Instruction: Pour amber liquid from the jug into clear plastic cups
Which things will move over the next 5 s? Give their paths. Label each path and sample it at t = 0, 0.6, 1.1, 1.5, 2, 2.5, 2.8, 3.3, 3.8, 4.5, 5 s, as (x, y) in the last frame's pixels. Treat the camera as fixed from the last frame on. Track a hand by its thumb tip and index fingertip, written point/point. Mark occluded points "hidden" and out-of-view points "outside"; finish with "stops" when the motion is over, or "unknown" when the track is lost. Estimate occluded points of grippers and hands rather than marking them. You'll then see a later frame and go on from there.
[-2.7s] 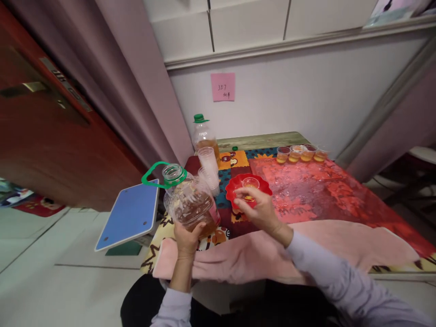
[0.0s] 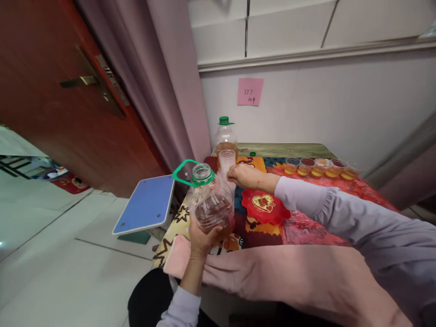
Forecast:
open plastic jug with green handle: (212, 203) (212, 203) (210, 202) (210, 204) (214, 200) (225, 200) (231, 203) (233, 202) (233, 203) (235, 203) (236, 201)
clear plastic cup: (223, 179) (243, 153) (265, 195) stops
left hand: (221, 224)/(202, 206) (221, 224)/(201, 205) (221, 221)/(200, 203) (220, 223)/(196, 200) (225, 216)/(201, 197) (231, 218)/(207, 191) (234, 218)/(215, 189) (234, 215)/(220, 185) (234, 216)/(221, 186) (237, 214)/(224, 186) (237, 212)/(225, 186)
right hand: (231, 179)/(229, 182) (248, 161)/(248, 162) (271, 199)/(267, 199) (265, 195)/(264, 192) (226, 216)/(230, 194) (235, 217)/(234, 200) (241, 217)/(231, 205) (242, 213)/(231, 206) (242, 213)/(229, 211) (247, 211)/(230, 210) (247, 211)/(230, 209)

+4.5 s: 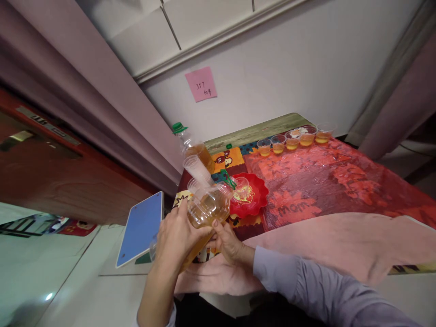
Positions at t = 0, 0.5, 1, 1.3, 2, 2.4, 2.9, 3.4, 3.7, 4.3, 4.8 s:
right hand: (213, 220)/(205, 219) (214, 219)/(205, 219) (215, 218)/(206, 217) (215, 218)/(206, 216) (215, 218)/(206, 217) (215, 218)/(206, 215) (215, 218)/(205, 218) (215, 218)/(205, 219) (215, 218)/(205, 219) (215, 218)/(206, 218) (213, 221)/(210, 210)

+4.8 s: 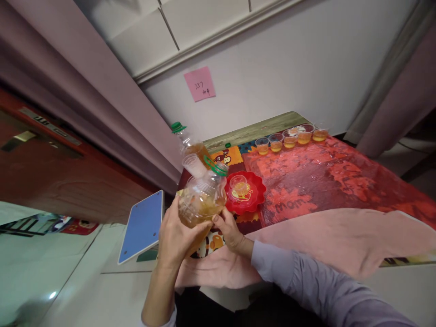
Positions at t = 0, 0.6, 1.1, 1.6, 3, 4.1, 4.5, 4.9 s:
open plastic jug with green handle: (201, 203) (176, 220) (182, 218) (181, 217) (182, 224) (185, 219) stops
clear plastic cup: (239, 186) (239, 186) (239, 186) (235, 186) (248, 151) stops
clear plastic cup: hidden hidden hidden hidden hidden (200, 187) (202, 189) (220, 170)
left hand: (207, 219)/(182, 195) (192, 234)/(174, 222) (193, 234)/(179, 223) (192, 233)/(182, 223) (192, 236)/(184, 227) (193, 238)/(180, 225) stops
right hand: (211, 217)/(208, 207) (202, 228)/(200, 210) (229, 185)/(233, 174) (233, 193)/(238, 179) (246, 151)/(251, 146) (200, 189)/(201, 190) (199, 186)/(199, 186) (222, 175)/(221, 176)

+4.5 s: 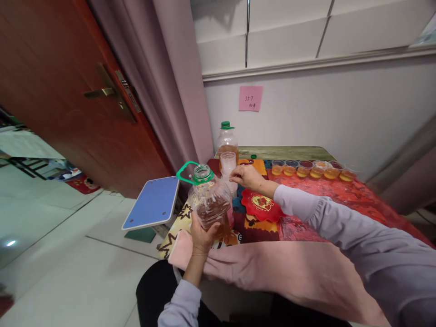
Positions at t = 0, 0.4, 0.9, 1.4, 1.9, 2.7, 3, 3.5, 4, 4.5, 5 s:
open plastic jug with green handle: (211, 203) (211, 202) (210, 201) (208, 201) (208, 201) (215, 200) (228, 195) (230, 205) (233, 202) (234, 202) (236, 200)
clear plastic cup: (229, 183) (254, 171) (262, 193) stops
left hand: (218, 221)/(203, 207) (218, 220)/(204, 207) (219, 219)/(203, 206) (217, 218)/(204, 208) (218, 218)/(204, 208) (222, 212)/(201, 197) (235, 210)/(211, 190) (233, 217)/(213, 191) (234, 215)/(216, 189) (236, 214)/(217, 190) (237, 213)/(221, 189)
right hand: (231, 179)/(230, 179) (258, 176)/(256, 177) (268, 198)/(265, 197) (270, 200)/(265, 194) (271, 197)/(266, 189) (225, 221)/(228, 200) (229, 221)/(233, 202) (228, 228)/(225, 216) (228, 223)/(223, 216) (228, 222)/(223, 216) (233, 219)/(226, 213)

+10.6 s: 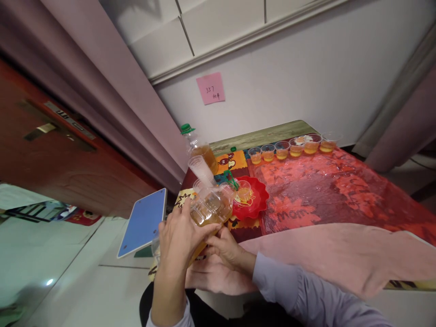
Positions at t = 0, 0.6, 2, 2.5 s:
open plastic jug with green handle: (208, 211) (206, 208) (183, 216) (186, 212)
left hand: (214, 222)/(192, 200) (212, 222)/(186, 196) (189, 236)/(177, 216) (192, 232)/(179, 217)
right hand: (200, 237)/(198, 228) (201, 236)/(208, 218) (257, 251)/(257, 245) (253, 250)/(254, 244)

